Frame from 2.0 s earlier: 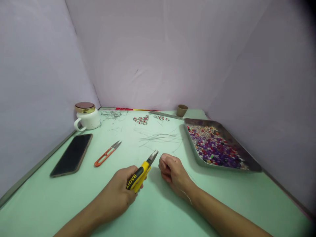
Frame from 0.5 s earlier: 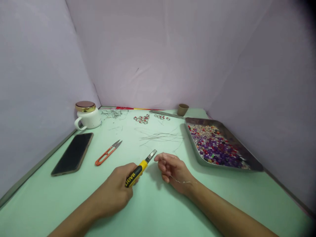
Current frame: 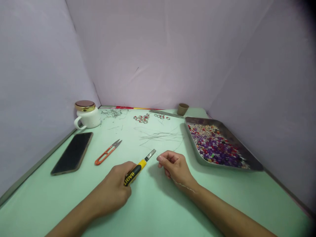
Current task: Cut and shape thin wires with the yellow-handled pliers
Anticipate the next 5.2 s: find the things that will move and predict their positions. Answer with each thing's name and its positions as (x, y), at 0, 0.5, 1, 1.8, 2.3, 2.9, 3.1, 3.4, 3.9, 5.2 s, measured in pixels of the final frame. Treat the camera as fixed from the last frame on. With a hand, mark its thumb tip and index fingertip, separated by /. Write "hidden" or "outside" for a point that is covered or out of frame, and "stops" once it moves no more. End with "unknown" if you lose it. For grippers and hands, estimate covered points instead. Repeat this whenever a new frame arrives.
yellow and black pliers: (138, 169) (138, 168) (141, 170) (140, 170) (142, 168) (143, 173) (143, 174) (140, 172) (143, 170) (143, 170)
thin silver wire: (176, 182) (172, 175) (175, 174) (180, 172) (162, 155) (161, 156) (161, 156) (177, 168) (164, 155) (163, 155)
left hand: (125, 189)/(132, 183) (125, 189)/(134, 182) (129, 194)/(144, 181) (130, 193)/(141, 180) (125, 194)/(145, 175) (131, 193)/(140, 189) (131, 202)/(143, 192) (128, 200)/(145, 186) (127, 193)/(145, 166) (131, 186)/(145, 175)
right hand: (158, 156)/(159, 162) (158, 156)/(157, 160) (157, 156)/(157, 161) (162, 153)/(162, 157) (160, 158)/(159, 161) (161, 157)/(161, 162) (162, 158)/(162, 162) (164, 155)/(163, 158) (165, 155)/(165, 159) (166, 161)/(169, 164)

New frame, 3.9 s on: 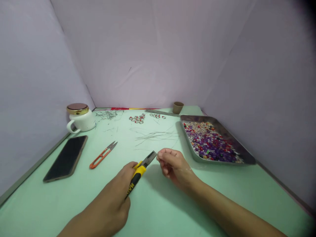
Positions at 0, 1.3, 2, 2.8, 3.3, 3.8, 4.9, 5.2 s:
yellow and black pliers: (138, 171) (138, 172) (135, 173) (137, 172) (135, 174) (128, 176) (129, 178) (100, 155)
thin silver wire: (158, 155) (157, 155) (156, 153) (155, 154) (155, 156) (156, 157) (153, 164) (153, 166)
left hand: (122, 196)/(140, 167) (127, 189)/(140, 176) (124, 201)/(144, 180) (122, 199)/(142, 182) (119, 197)/(133, 188) (126, 204)/(133, 186) (122, 205)/(134, 191) (108, 176)/(111, 164)
right hand: (159, 155)/(159, 159) (161, 161)/(163, 164) (158, 157)/(159, 160) (155, 155)/(157, 161) (156, 156)/(156, 163) (157, 156)/(158, 161) (153, 160)/(155, 167) (153, 162)/(157, 169)

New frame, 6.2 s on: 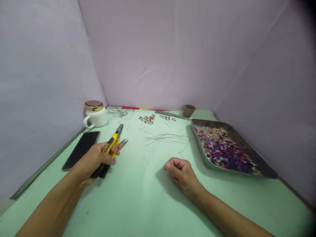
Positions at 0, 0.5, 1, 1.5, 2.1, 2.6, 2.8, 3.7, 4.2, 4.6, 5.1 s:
yellow and black pliers: (111, 145) (137, 169) (137, 167) (138, 167) (139, 169) (130, 158) (128, 155) (139, 166) (138, 166) stops
thin silver wire: (164, 168) (164, 167) (167, 161) (168, 160) (168, 160) (170, 160) (170, 158) (163, 157) stops
left hand: (117, 164)/(118, 155) (131, 194)/(141, 181) (132, 188)/(138, 180) (132, 190)/(141, 179) (132, 190)/(142, 180) (127, 175)/(133, 164) (125, 176)/(130, 165) (130, 188)/(138, 181) (129, 186)/(135, 180) (132, 183)/(139, 177) (131, 184)/(138, 177)
right hand: (165, 163)/(168, 170) (165, 163)/(167, 169) (169, 167)/(172, 168) (170, 162)/(173, 167) (169, 162)/(173, 168) (170, 165)/(172, 170) (171, 162)/(172, 167) (164, 166)/(159, 162) (161, 166)/(158, 164) (162, 167)/(163, 168) (164, 167)/(159, 162)

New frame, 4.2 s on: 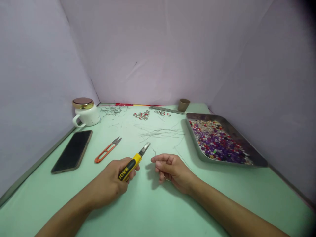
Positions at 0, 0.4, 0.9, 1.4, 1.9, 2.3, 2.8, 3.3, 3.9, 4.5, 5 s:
yellow and black pliers: (132, 165) (131, 164) (131, 163) (130, 165) (130, 167) (132, 175) stops
thin silver wire: (156, 157) (156, 156) (156, 156) (156, 157) (165, 145) (156, 160) (149, 174) (147, 189) (149, 188) (155, 174) (149, 183)
left hand: (123, 186)/(128, 180) (126, 183)/(133, 176) (124, 184)/(132, 176) (122, 182)/(130, 178) (131, 180)/(133, 174) (135, 173)/(139, 167) (145, 180)/(150, 174) (144, 186)/(146, 190) (137, 181)/(145, 179) (140, 176)/(141, 167) (148, 185)/(146, 190)
right hand: (155, 162)/(152, 161) (157, 164)/(158, 165) (158, 164)/(154, 159) (158, 162)/(158, 163) (167, 149)/(166, 150) (158, 164)/(157, 166) (154, 177)/(150, 176) (149, 199)/(146, 189) (151, 194)/(150, 187) (156, 175)/(155, 174) (151, 186)/(149, 183)

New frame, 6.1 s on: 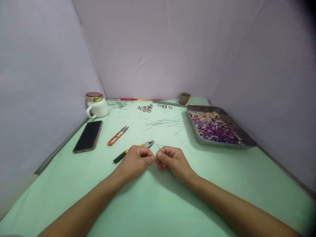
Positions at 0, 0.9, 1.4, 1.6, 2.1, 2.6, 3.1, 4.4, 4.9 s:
yellow and black pliers: (127, 152) (127, 152) (127, 152) (127, 152) (127, 152) (127, 152) (127, 152) (127, 152) (138, 152)
thin silver wire: (156, 156) (156, 158) (158, 153) (159, 155) (168, 155) (167, 165) (153, 157) (159, 153) (179, 158)
left hand: (154, 159)/(154, 164) (152, 157)/(156, 158) (157, 158)/(154, 160) (157, 161)/(154, 162) (151, 157)/(149, 161) (154, 160)/(152, 162) (146, 155)/(146, 151) (138, 142)/(145, 147) (129, 165)/(136, 160)
right hand: (156, 154)/(158, 160) (158, 155)/(162, 162) (159, 152)/(161, 156) (163, 152)/(161, 155) (167, 144)/(160, 155) (163, 159)/(158, 164) (161, 161)/(159, 165) (164, 153)/(160, 154) (171, 140)/(169, 142)

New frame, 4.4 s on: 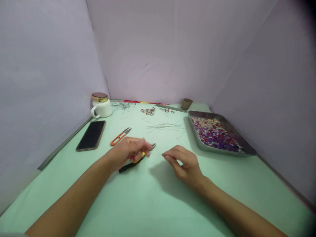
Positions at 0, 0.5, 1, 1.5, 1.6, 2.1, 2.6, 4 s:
yellow and black pliers: (138, 158) (142, 153) (147, 147) (150, 145) (151, 147) (150, 148) (151, 149) (150, 153)
thin silver wire: (163, 155) (181, 161) (176, 149) (165, 136) (165, 137) (165, 138) (165, 138) (164, 141)
left hand: (144, 143)/(149, 149) (132, 165)/(139, 161) (140, 162)/(147, 159) (142, 162)/(151, 156) (143, 163)/(153, 157) (140, 165)/(146, 160) (148, 166)/(143, 159) (153, 166)/(152, 163)
right hand: (168, 156)/(164, 157) (175, 143)/(172, 146) (169, 136)/(168, 138) (165, 136)/(164, 140) (165, 137)/(163, 141) (165, 139)/(166, 143) stops

